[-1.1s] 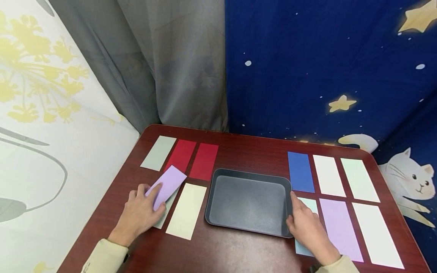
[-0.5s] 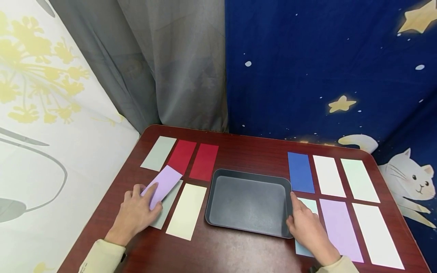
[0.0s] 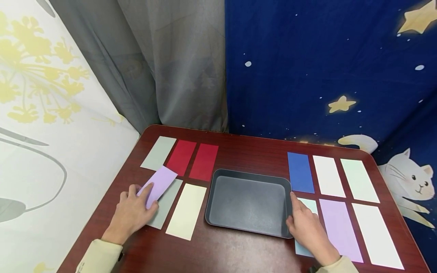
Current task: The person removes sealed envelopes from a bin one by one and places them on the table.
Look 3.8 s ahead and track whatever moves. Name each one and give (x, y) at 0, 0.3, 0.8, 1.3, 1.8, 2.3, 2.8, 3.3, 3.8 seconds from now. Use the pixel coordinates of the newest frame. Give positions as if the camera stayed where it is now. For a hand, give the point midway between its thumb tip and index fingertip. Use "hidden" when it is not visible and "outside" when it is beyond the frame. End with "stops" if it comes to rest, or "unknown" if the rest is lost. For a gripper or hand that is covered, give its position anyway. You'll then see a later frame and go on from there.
lavender envelope: (156, 187) (151, 188) (145, 188) (140, 188) (138, 188) stops
left hand: (149, 193) (145, 193) (139, 193) (133, 193) (130, 194) stops

